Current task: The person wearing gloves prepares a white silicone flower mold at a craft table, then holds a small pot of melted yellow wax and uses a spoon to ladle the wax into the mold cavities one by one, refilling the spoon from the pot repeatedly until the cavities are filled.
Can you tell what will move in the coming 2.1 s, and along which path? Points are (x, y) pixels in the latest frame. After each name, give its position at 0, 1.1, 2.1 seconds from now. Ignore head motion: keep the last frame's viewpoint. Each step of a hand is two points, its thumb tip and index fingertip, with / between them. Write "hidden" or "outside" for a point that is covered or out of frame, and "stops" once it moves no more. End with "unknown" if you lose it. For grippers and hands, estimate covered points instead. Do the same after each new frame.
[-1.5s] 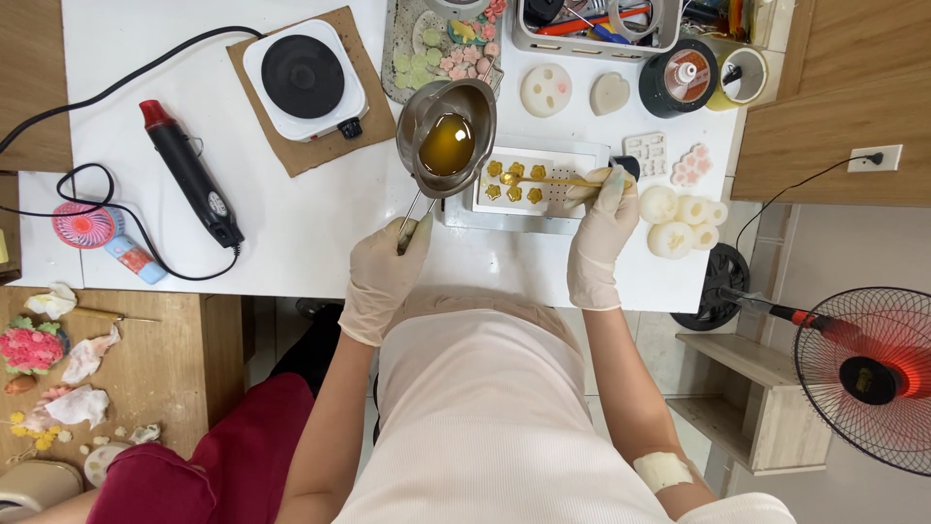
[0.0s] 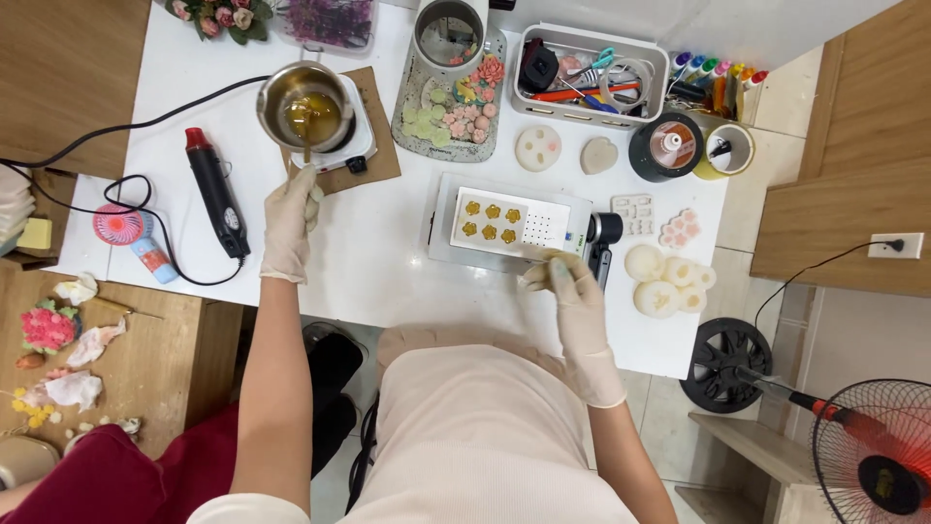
crumpled wax-stained tissue: (540, 272) (653, 274) (556, 242)
left hand: (311, 171)/(316, 192) (341, 240)/(311, 239) (318, 270)/(293, 260)
right hand: (555, 263)/(540, 258) (680, 262)/(661, 256) (572, 222)/(560, 219)

